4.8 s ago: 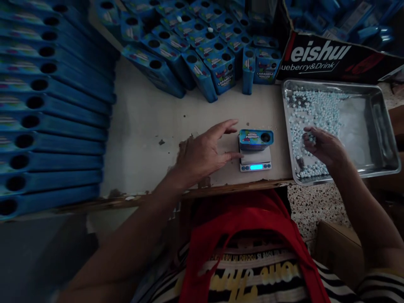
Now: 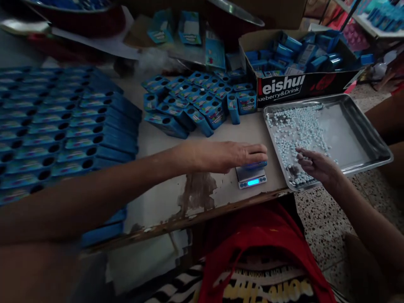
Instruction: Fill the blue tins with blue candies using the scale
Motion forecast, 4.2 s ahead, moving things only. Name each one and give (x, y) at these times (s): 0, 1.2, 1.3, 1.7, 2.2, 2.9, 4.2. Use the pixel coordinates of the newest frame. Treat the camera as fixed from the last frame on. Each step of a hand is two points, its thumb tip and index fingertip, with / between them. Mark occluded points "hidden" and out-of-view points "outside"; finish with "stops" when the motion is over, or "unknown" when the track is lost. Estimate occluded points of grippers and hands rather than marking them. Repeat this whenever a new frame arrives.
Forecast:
right hand: (297, 151)/(298, 150) (254, 149)/(259, 151) (255, 150)/(260, 151) (250, 151)/(256, 151) (256, 162)/(253, 158) (264, 152)/(261, 149) (249, 153)/(252, 155)

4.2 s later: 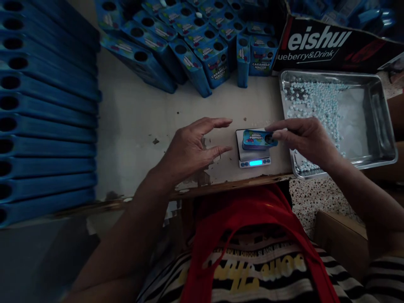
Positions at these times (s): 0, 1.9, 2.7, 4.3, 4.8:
blue candy tin: (193, 68) (255, 143) (240, 137) (297, 117) (285, 121)
right hand: (268, 132)/(267, 134) (263, 143)/(263, 147) (298, 141)/(299, 131) (307, 113)/(297, 120) (299, 116)/(299, 118)

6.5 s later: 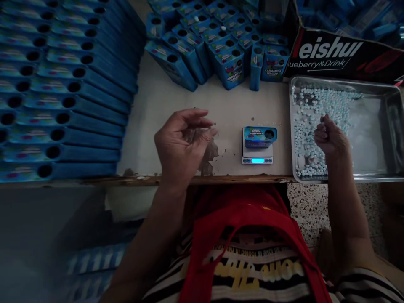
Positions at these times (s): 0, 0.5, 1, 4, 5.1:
blue candy tin: (260, 136) (260, 136) (269, 136) hidden hidden
blue candy tin: (172, 65) (172, 65) (172, 65) (172, 65) outside
left hand: (220, 128)/(205, 113) (233, 137)/(221, 116) (269, 147)/(275, 131) (234, 136)/(236, 121) outside
right hand: (320, 112)/(322, 120) (312, 117)/(315, 118) (303, 112)/(301, 114) unknown

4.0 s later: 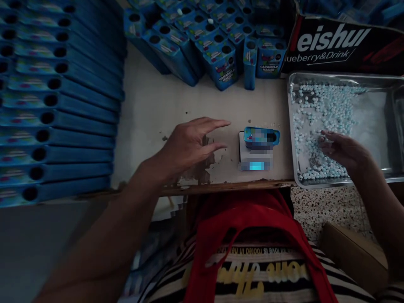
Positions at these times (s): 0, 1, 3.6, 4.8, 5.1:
blue candy tin: (261, 138) outside hidden hidden hidden
blue candy tin: (170, 56) (166, 48) (259, 142) (321, 136) (313, 125)

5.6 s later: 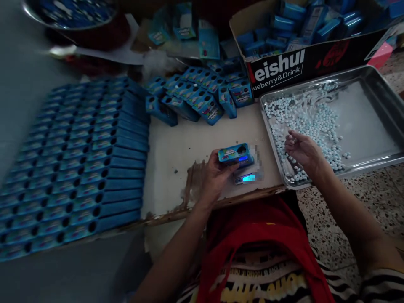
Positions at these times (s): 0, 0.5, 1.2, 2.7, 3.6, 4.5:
blue candy tin: (235, 156) (237, 156) (237, 156) (238, 146) (231, 158) (231, 158)
left hand: (239, 162)/(227, 154) (204, 173)/(193, 159) (194, 174)/(187, 165) (242, 154)/(232, 143) (177, 175)/(165, 165) unknown
right hand: (286, 131)/(291, 132) (266, 138)/(265, 137) (240, 129)/(243, 136) (272, 139)/(271, 133) (246, 140)/(247, 139) (232, 149)/(234, 149)

